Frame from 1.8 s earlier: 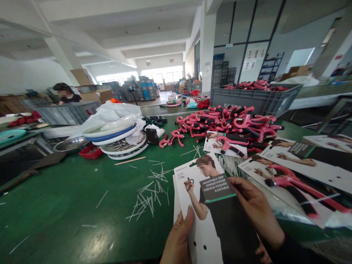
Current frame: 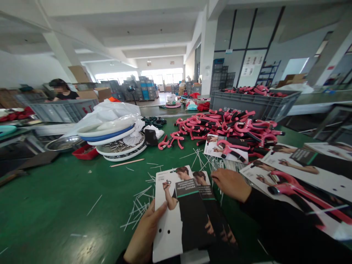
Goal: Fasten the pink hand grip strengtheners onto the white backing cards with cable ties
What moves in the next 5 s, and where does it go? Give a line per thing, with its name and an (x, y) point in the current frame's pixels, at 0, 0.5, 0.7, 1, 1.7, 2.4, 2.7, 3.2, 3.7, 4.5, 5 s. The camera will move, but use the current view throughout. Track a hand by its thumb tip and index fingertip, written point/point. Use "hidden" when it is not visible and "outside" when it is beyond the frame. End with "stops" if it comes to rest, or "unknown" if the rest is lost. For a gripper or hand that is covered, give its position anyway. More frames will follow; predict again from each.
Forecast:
white printed backing card: (180, 211) (184, 212) (185, 213) (186, 212) (190, 209) (190, 209) (189, 213) (189, 208) (192, 207) (198, 208) (211, 204)
stack of white backing cards: (213, 213) (211, 210) (212, 212) (200, 211) (167, 208) stops
white cable tie: hidden hidden (222, 167) (233, 162) (211, 196) (221, 217) (214, 228) (208, 230) (223, 233) (205, 205) (212, 201)
left hand: (169, 201)/(166, 189) (175, 204)/(170, 189) (176, 204)/(173, 190) unknown
right hand: (217, 177)/(213, 178) (215, 171)/(214, 175) (221, 165)/(220, 168) (232, 160)/(230, 164) (211, 190)/(210, 194) (221, 204)/(208, 198) (202, 232)/(196, 239) (197, 236)/(191, 241) (206, 233)/(197, 232) (216, 248)/(210, 228) (231, 238)/(224, 217)

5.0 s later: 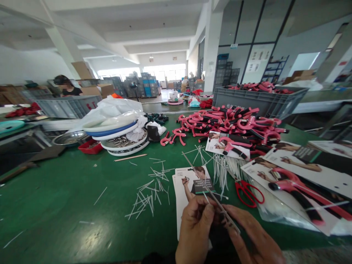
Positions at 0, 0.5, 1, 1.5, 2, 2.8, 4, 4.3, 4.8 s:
white printed backing card: (212, 197) (215, 192) (205, 195) (189, 186) (194, 188) (191, 186) (191, 193) (191, 193) (194, 198)
white cable tie: (213, 194) (229, 208) (216, 196) (191, 205) (196, 201) (196, 200) hidden hidden (196, 208)
pink hand grip strengthener: (178, 136) (178, 136) (178, 136) (178, 136) (178, 136) (175, 129) (188, 184) stops
left hand: (214, 204)/(216, 207) (229, 210)/(229, 215) (210, 200)/(204, 200) (174, 193)/(176, 194) (181, 200)/(183, 192) (184, 209)/(185, 191) (185, 212)/(183, 188) (186, 213)/(183, 190) (185, 168)/(185, 166)
right hand: (231, 228)/(224, 210) (238, 217)/(230, 203) (223, 225)/(210, 206) (209, 208)/(206, 191) (209, 167)/(207, 166) (180, 133)/(181, 130) (206, 198)/(208, 194) (202, 192)/(196, 188) (196, 182)/(197, 184)

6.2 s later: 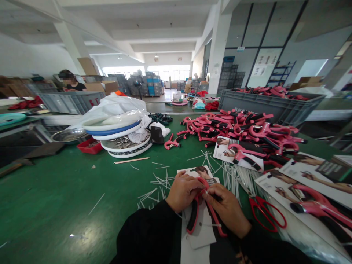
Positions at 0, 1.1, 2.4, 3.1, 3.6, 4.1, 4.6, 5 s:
white printed backing card: (202, 214) (204, 222) (203, 230) (204, 229) (205, 226) stops
white cable tie: (209, 224) (209, 224) (209, 224) (209, 224) (205, 250) (199, 248) (201, 241) (203, 240)
pink hand grip strengthener: (201, 195) (202, 204) (201, 208) (202, 208) (200, 209) stops
left hand: (198, 189)/(205, 190) (207, 197)/(210, 201) (206, 215)/(201, 203) (204, 209)/(203, 202) (182, 244)/(183, 237) (192, 242)/(196, 241) (191, 244)/(198, 238) (190, 244)/(199, 239)
right hand: (205, 192)/(206, 199) (206, 198)/(205, 201) (207, 224)/(210, 232) (215, 230)/(212, 235) (217, 251)/(217, 257) (205, 255)/(206, 257) (206, 242)/(204, 246) (207, 243)/(206, 247)

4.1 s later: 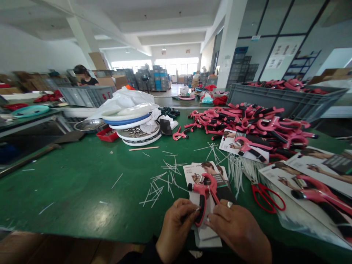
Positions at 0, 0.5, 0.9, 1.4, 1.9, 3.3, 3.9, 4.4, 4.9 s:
white cable tie: (205, 215) (206, 211) (207, 211) (208, 212) (208, 212) (209, 211) (210, 210) (212, 210) (213, 210)
right hand: (210, 220)/(210, 223) (211, 212)/(208, 216) (212, 212)/(210, 216) (212, 212)/(211, 217) (212, 213)/(212, 217) (213, 211)/(211, 215) (213, 210)/(214, 217) (213, 212)/(214, 217) (212, 213)/(213, 216)

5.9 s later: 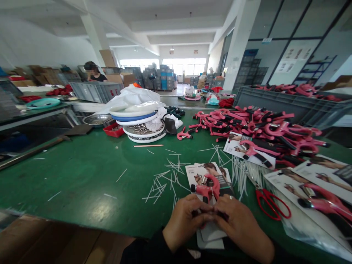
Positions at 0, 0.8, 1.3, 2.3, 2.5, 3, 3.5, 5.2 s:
white printed backing card: (212, 202) (215, 205) (216, 208) (213, 206) (215, 205) (214, 204) (217, 204) (222, 204)
white cable tie: (212, 213) (223, 216) (213, 212) (202, 205) (207, 211) (216, 213) (218, 217) (218, 217)
left hand: (213, 216)/(214, 211) (218, 224)/(218, 220) (205, 217)/(213, 206) (199, 207)/(205, 201) (203, 213)/(211, 211) (213, 217)/(217, 215) (214, 222)/(215, 219) (208, 219)/(217, 211)
right hand: (210, 214)/(214, 219) (230, 219)/(231, 230) (235, 210)/(234, 218) (214, 221)/(211, 222) (219, 217)/(211, 219) (226, 221)/(222, 225) (229, 236)/(232, 237) (270, 202)/(263, 192)

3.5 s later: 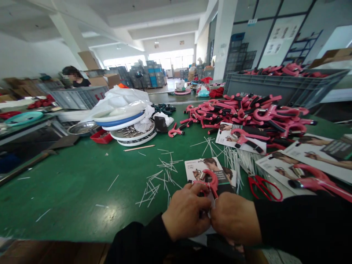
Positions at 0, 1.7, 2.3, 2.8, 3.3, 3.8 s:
white cable tie: (211, 210) (210, 211) (203, 208) (206, 207) (206, 210) (213, 214)
red-handled scissors: (261, 185) (255, 183) (257, 185) (257, 185) (257, 185) (253, 184)
left hand: (206, 217)/(208, 214) (201, 215)/(208, 206) (199, 209)/(205, 207) (201, 209)/(205, 208) (198, 213)/(203, 209) (202, 205)/(207, 194)
right hand: (223, 228)/(225, 228) (262, 187)/(255, 178) (212, 209)/(207, 211) (211, 206)/(213, 211) (213, 216)/(213, 219) (257, 189)/(253, 181)

